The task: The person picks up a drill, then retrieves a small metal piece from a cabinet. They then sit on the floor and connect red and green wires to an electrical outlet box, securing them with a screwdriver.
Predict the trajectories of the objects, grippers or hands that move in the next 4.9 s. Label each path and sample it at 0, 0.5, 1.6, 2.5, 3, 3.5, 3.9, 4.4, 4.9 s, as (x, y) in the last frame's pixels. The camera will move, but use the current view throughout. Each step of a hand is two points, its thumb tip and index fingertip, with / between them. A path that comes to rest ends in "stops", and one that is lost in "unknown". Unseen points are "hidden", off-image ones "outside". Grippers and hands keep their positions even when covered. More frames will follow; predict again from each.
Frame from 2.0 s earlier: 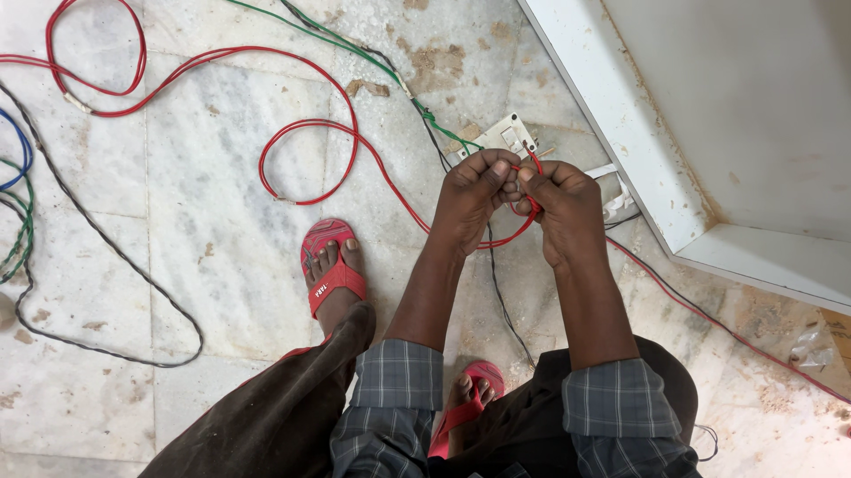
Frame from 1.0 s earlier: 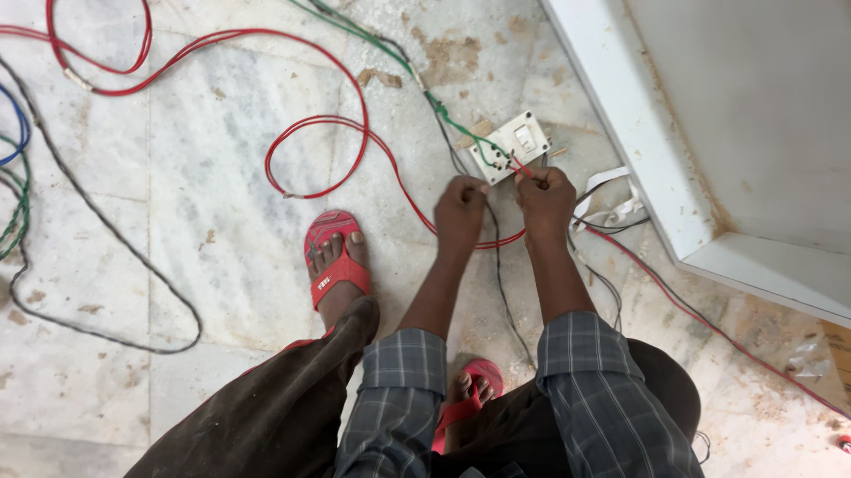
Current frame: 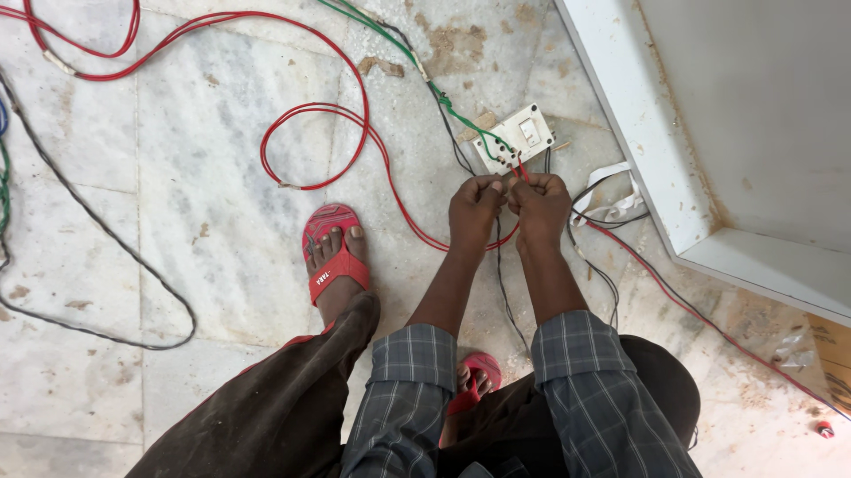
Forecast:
left hand: (498, 184)/(500, 180) (524, 193)/(532, 190) (517, 187)/(516, 194) (513, 173)/(517, 181) (503, 174)/(511, 178) (506, 169)/(512, 177) (504, 174)/(509, 182) (488, 175)/(474, 169) (512, 174)/(511, 184)
right hand: (512, 177)/(524, 179) (540, 209)/(543, 207) (526, 191)/(528, 194) (524, 182)/(528, 182) (516, 181)/(523, 180) (518, 176)/(524, 174) (521, 178)/(516, 171) (512, 174)/(515, 172) (523, 168)/(529, 167)

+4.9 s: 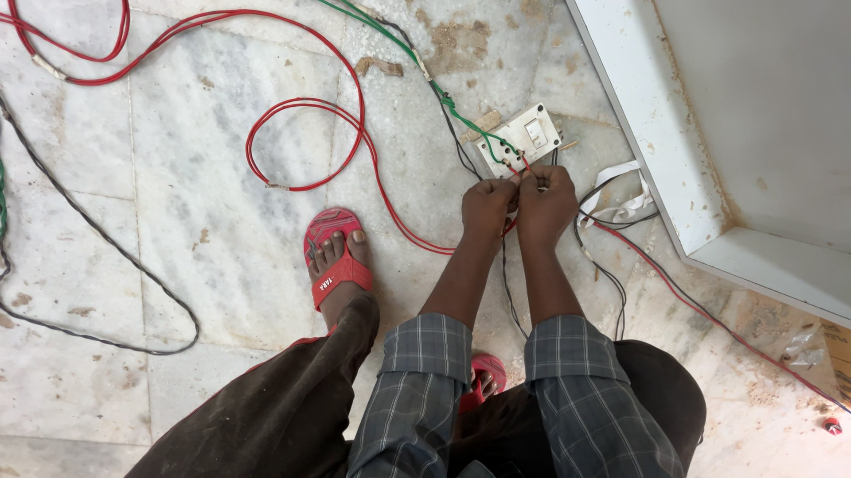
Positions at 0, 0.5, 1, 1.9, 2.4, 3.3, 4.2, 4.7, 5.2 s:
left hand: (517, 177)/(516, 187) (511, 180)/(518, 189) (515, 179)/(520, 185) (514, 171)/(520, 173) (499, 182)/(472, 144) (499, 173)/(477, 144) (499, 176)/(475, 147) (492, 174)/(475, 146) (492, 174)/(476, 147)
right hand: (528, 171)/(535, 170) (527, 177)/(531, 169) (529, 168)/(530, 162) (519, 179)/(523, 175) (519, 171)/(526, 174) (509, 172)/(517, 166) (514, 172)/(517, 178) stops

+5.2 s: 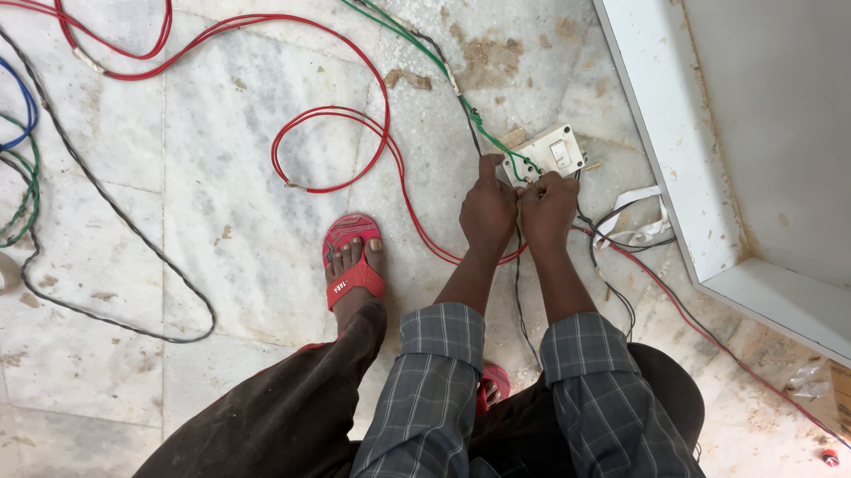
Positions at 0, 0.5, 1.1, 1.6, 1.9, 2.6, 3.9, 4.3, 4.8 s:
right hand: (532, 188)/(536, 192) (535, 188)/(538, 191) (548, 179)/(549, 180) (545, 181)/(547, 185) (547, 184)/(552, 184) (531, 194)/(538, 194) stops

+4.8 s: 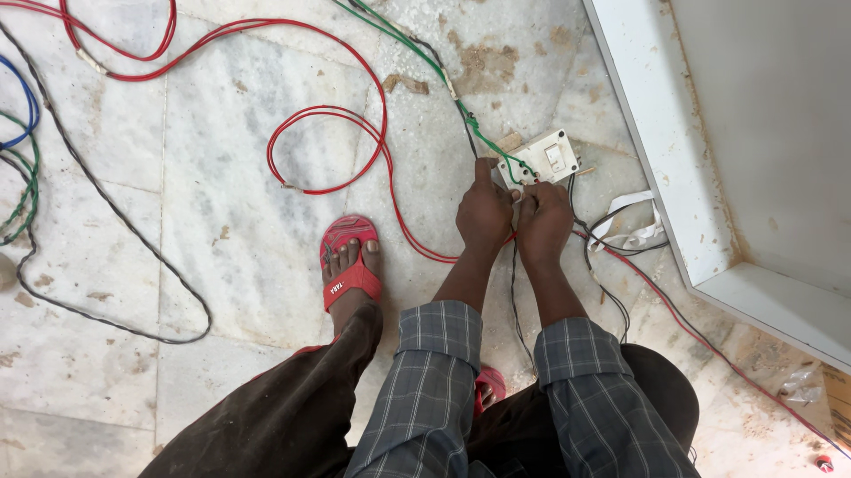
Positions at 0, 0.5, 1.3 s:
red twin wire: (382, 138) (379, 142) (356, 135)
left hand: (516, 194)/(494, 166) (516, 194)/(492, 167) (489, 193)/(497, 214)
right hand: (530, 197)/(527, 193) (544, 192)/(545, 190) (553, 222)/(548, 210)

